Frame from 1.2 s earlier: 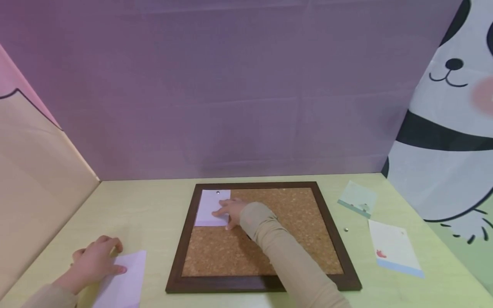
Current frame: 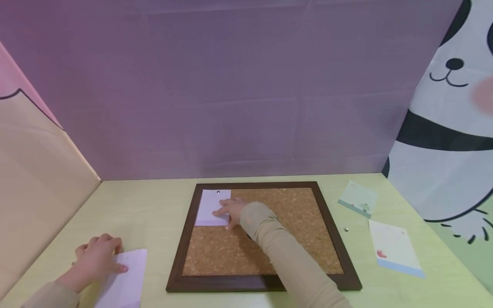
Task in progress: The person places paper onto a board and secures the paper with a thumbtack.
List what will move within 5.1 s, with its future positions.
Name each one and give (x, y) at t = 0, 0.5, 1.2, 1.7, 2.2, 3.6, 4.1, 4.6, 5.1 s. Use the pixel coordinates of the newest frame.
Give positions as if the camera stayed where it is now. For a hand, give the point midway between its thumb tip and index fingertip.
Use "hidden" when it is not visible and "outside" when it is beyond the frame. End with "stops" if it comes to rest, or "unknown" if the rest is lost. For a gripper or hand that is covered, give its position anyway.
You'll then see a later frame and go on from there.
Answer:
large lilac note paper: (123, 280) (123, 280) (122, 279) (130, 274) (136, 272) (135, 260) (141, 252) (167, 248) (177, 247)
left hand: (125, 262) (127, 260) (130, 255) (129, 251) (130, 253) (126, 244) (133, 235) (155, 232) (165, 230)

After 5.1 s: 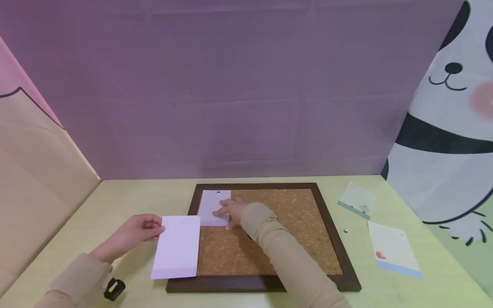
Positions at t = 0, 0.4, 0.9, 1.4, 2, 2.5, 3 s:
large lilac note paper: (178, 246) (187, 245) (194, 244) (199, 245) (206, 247) stops
left hand: (166, 230) (176, 228) (184, 227) (190, 229) (197, 231) stops

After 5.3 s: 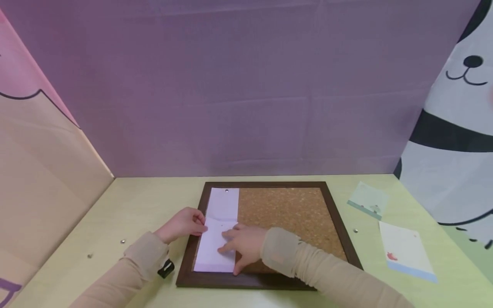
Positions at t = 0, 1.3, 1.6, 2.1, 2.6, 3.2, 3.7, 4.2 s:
left hand: (207, 229) (194, 225) (186, 224) (174, 226) (160, 225) (139, 223) (135, 224) (138, 228)

